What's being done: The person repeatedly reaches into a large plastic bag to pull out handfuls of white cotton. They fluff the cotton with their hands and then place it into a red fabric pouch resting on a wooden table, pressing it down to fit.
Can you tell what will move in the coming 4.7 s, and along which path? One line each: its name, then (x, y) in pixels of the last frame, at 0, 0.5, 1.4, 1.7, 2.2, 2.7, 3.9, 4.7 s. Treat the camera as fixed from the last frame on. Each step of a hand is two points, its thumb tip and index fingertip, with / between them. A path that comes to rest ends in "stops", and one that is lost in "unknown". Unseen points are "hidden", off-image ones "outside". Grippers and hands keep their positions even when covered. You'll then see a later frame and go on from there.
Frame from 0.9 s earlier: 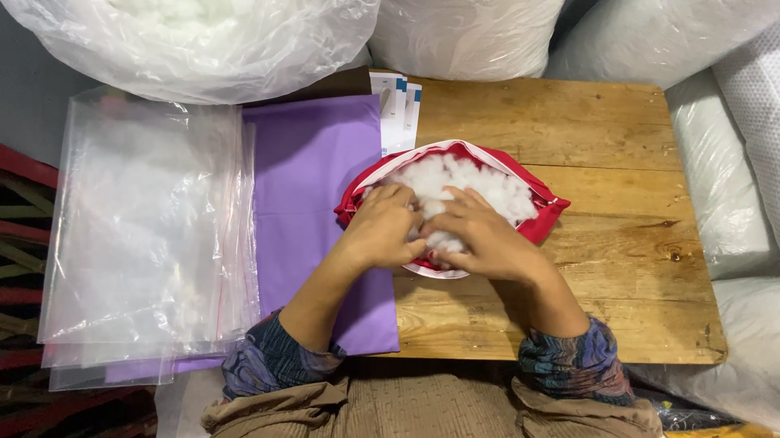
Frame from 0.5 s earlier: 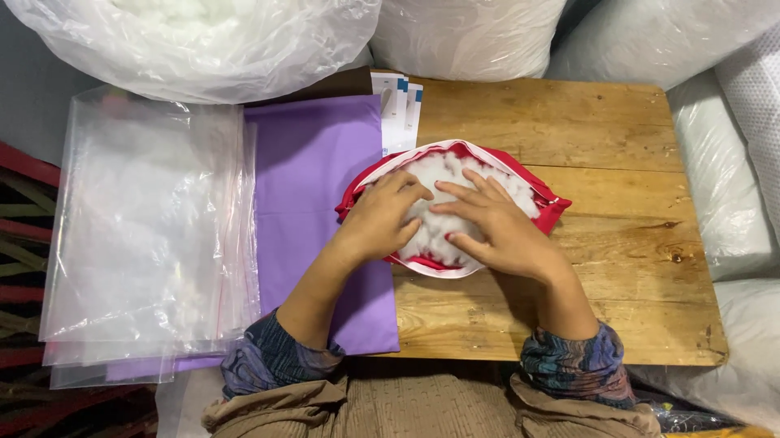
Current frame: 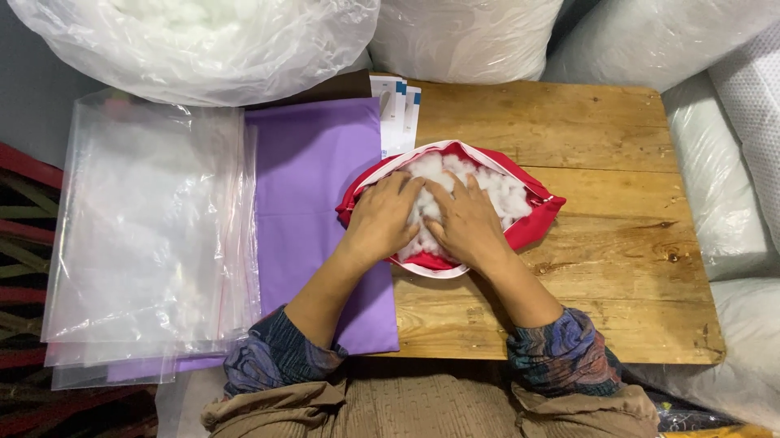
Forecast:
left hand: (415, 227)/(421, 181) (427, 211)/(434, 204) (396, 223)/(408, 198) (403, 227)/(425, 183) (425, 225)/(426, 185) (412, 219)/(420, 187) (442, 212)/(435, 173) (424, 198)/(425, 171)
right hand: (428, 224)/(427, 185) (452, 213)/(450, 208) (440, 244)/(425, 201) (459, 244)/(434, 196) (436, 211)/(435, 179) (462, 202)/(461, 175) (480, 202)/(477, 164) (461, 197)/(451, 174)

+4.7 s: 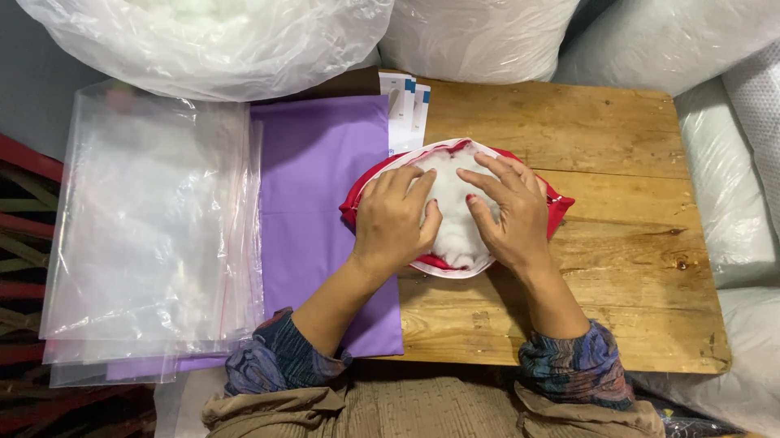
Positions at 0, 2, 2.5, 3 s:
white cotton stuffing: (452, 206) (388, 207) stops
left hand: (433, 201)/(435, 173) outside unknown

